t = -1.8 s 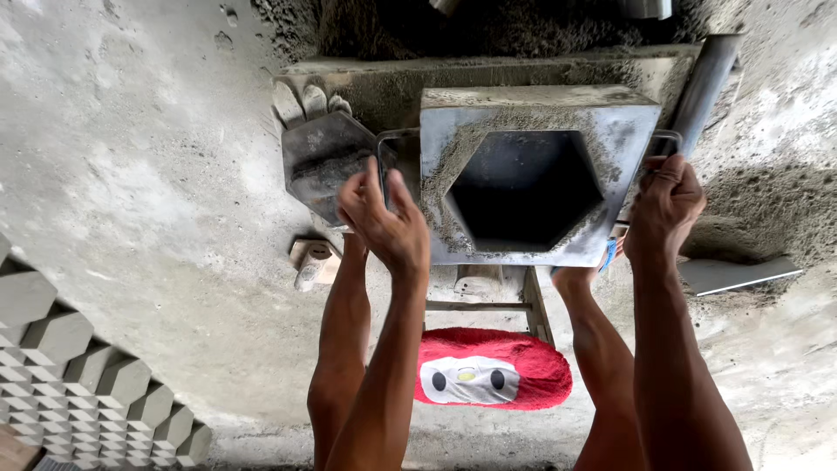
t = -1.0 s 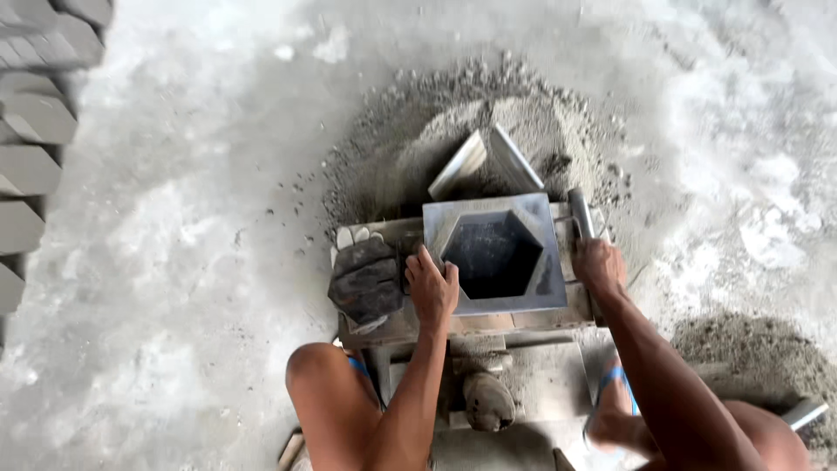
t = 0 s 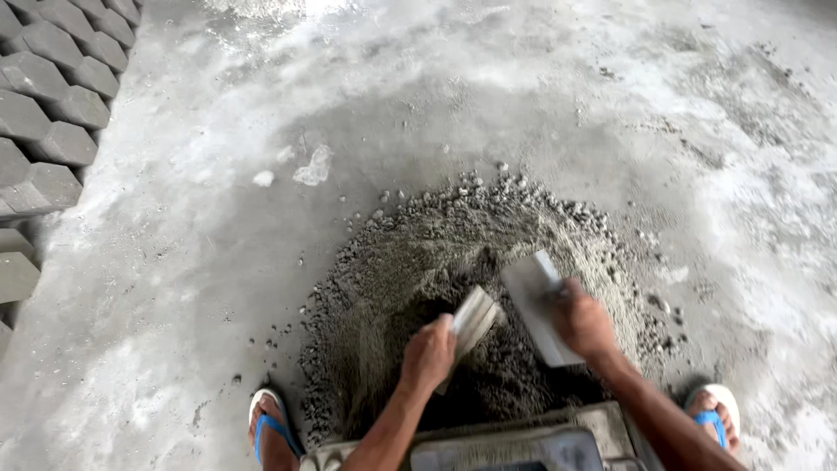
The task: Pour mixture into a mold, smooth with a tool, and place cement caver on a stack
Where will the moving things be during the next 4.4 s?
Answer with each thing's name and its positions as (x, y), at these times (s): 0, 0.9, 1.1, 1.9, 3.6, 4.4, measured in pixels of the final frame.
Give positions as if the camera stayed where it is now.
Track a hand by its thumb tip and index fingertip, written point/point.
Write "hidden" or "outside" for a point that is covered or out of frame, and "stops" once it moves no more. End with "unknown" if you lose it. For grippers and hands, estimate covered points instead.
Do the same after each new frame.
narrow stained metal scraper: (468, 327) (410, 350) (423, 343) (430, 421) hidden (414, 455)
wide gray metal scraper: (543, 309) (525, 317) (525, 324) (591, 412) (467, 398) outside
left hand: (454, 330)/(450, 319) (412, 368)/(402, 369) (432, 364)/(424, 362) (434, 465)/(417, 432) unknown
right hand: (547, 313)/(553, 306) (537, 337)/(534, 348) (532, 340)/(531, 353) (580, 423)/(584, 435) (481, 370)/(489, 378) outside

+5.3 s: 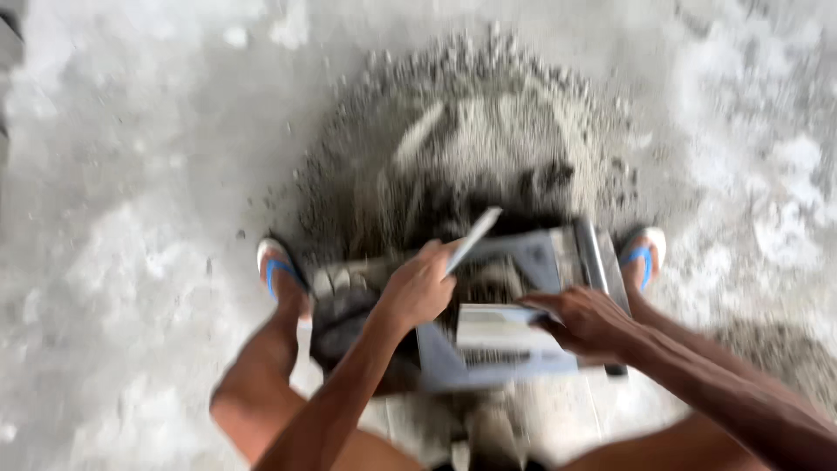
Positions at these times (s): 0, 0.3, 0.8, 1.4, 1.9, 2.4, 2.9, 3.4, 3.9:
narrow stained metal scraper: (468, 243) (387, 215) (372, 243) (428, 246) (384, 291) (418, 177) (423, 186) (427, 194) (431, 203)
wide gray metal scraper: (513, 327) (504, 163) (480, 199) (484, 278) (628, 276) (522, 152) (512, 190) stops
wooden hexagonal tamper: hidden hidden hidden hidden hidden hidden hidden outside (207, 469)
left hand: (452, 284)/(465, 256) (382, 232)/(361, 210) (363, 263)/(337, 253) (428, 297)/(415, 265) (410, 354)/(388, 317) (398, 213)/(396, 196) (266, 281)/(266, 237) outside/(305, 469) (210, 457)/(179, 435)
right hand: (539, 314)/(523, 298) (520, 155)/(508, 143) (480, 176)/(474, 185) (519, 282)/(489, 273) (613, 319)/(617, 303) (544, 162)/(556, 127) (413, 224)/(385, 195) outside (525, 292)/(524, 294)

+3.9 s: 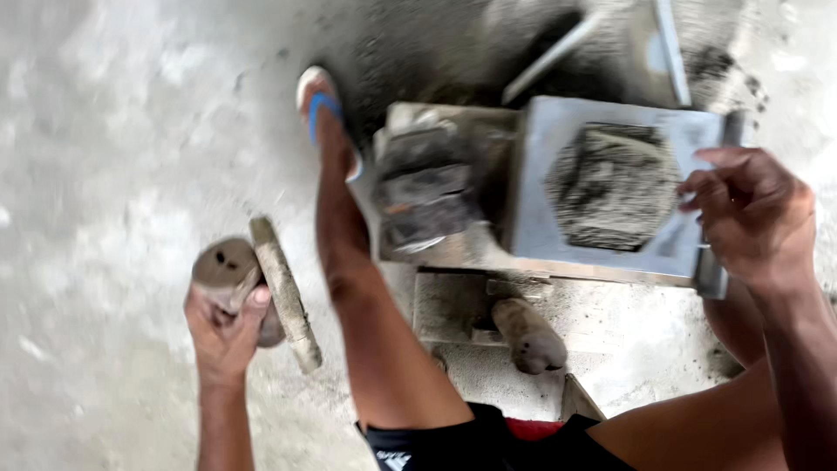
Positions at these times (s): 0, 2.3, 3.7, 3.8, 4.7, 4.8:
steel pipe: (721, 207) (686, 264) hidden hidden (721, 178) (721, 178)
wooden hexagonal tamper: (258, 294) (618, 184) (347, 256) (275, 292) (315, 347) (315, 347)
left hand: (265, 282)/(226, 252) (574, 200)/(576, 165) unknown
right hand: (692, 179)/(686, 182) (663, 220)/(654, 248) (401, 235)/(343, 184) (299, 274)/(252, 250) (649, 159)/(707, 132) (627, 146)/(674, 102)

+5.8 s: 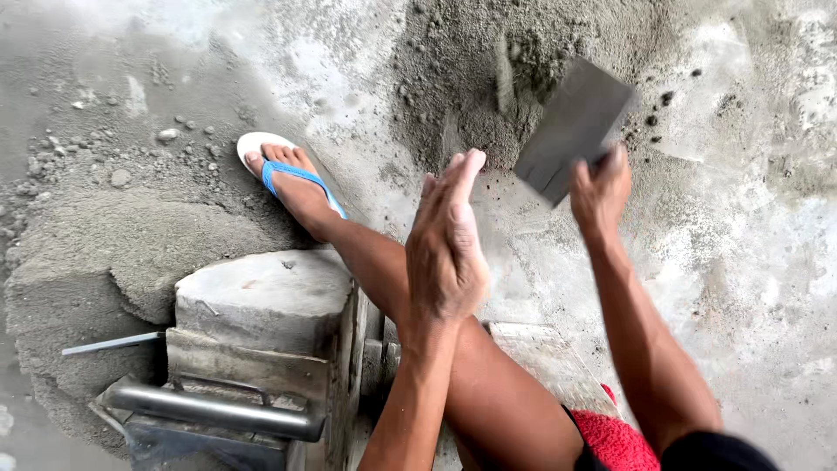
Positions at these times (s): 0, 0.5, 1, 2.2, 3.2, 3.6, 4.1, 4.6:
shiny rectangular metal trowel: (575, 131) (534, 163) (464, 140) outside outside outside outside outside
left hand: (459, 210)/(477, 151) (437, 218)/(454, 162) outside/(141, 448) outside outside outside outside outside
right hand: (568, 157)/(582, 155) (525, 166)/(532, 168) (460, 194)/(497, 193) outside outside outside/(189, 448) outside (95, 448)/(131, 443)

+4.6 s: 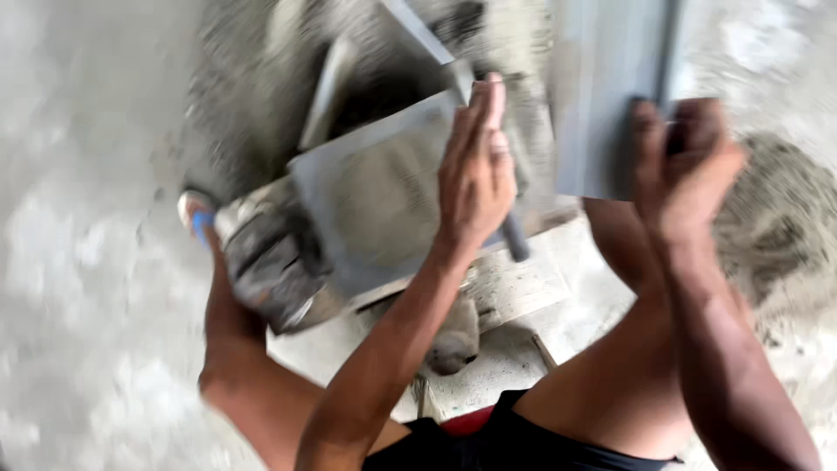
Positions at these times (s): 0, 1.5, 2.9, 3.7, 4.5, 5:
shiny rectangular metal trowel: (615, 92) hidden (744, 252) stops
steel pipe: (497, 183) (497, 183) (497, 183) (442, 220) (438, 217) (441, 230)
dark hexagonal press plate with handle: (272, 266) (288, 254) (415, 183) (394, 189) (403, 205) (404, 199)
left hand: (491, 133)/(486, 84) (322, 253)/(284, 237) (454, 195)/(422, 170) (426, 249)/(356, 174) stops
right hand: (642, 106)/(648, 130) (288, 255)/(291, 229) (542, 207)/(543, 182) (389, 247)/(429, 234) (434, 245)/(415, 224) (404, 238)/(433, 249)

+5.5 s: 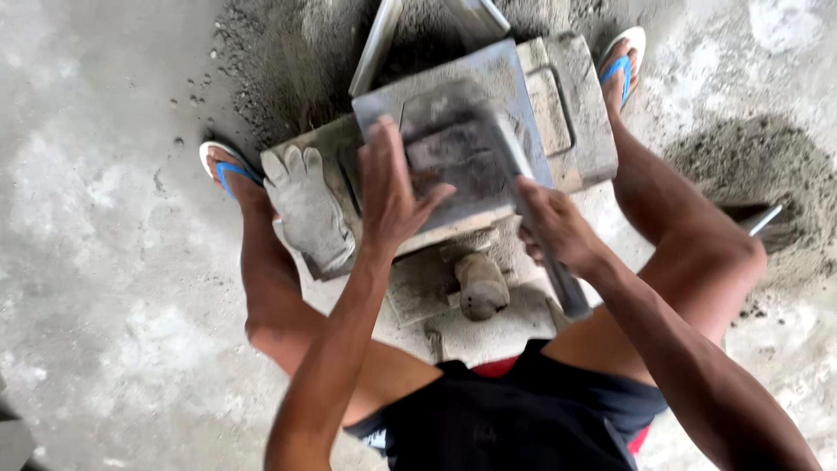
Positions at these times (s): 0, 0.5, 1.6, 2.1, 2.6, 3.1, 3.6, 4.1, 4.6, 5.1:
square metal mold with hexagonal cavity: (452, 141) (449, 158) (484, 234) (491, 281) (467, 272) stops
steel pipe: (534, 209) (571, 97) (576, 163) stops
dark hexagonal press plate with handle: (454, 148) (454, 148) (480, 243) (506, 322) (502, 320) (499, 313) (373, 237) (326, 216) stops
hexagonal cement paver: hidden hidden hidden (485, 271) (485, 269) (485, 269) (485, 269) (485, 269) (497, 298) (428, 247)
left hand: (455, 199)/(396, 126) (339, 146)/(353, 165) (398, 182)/(392, 169) (404, 280)/(413, 296) (414, 279)/(413, 275) (517, 340)/(501, 304) (391, 264)/(366, 232) (358, 248)/(321, 220) (409, 302)/(442, 290) (292, 296)/(349, 266)
right hand: (523, 178)/(512, 219) (571, 108)/(584, 98) (587, 228)/(544, 221) (571, 243)/(555, 257) (557, 250)/(552, 234) (523, 334)/(509, 311) (381, 259)/(362, 239) (397, 248)/(379, 218) (556, 251)/(533, 250) (475, 173)/(437, 179)

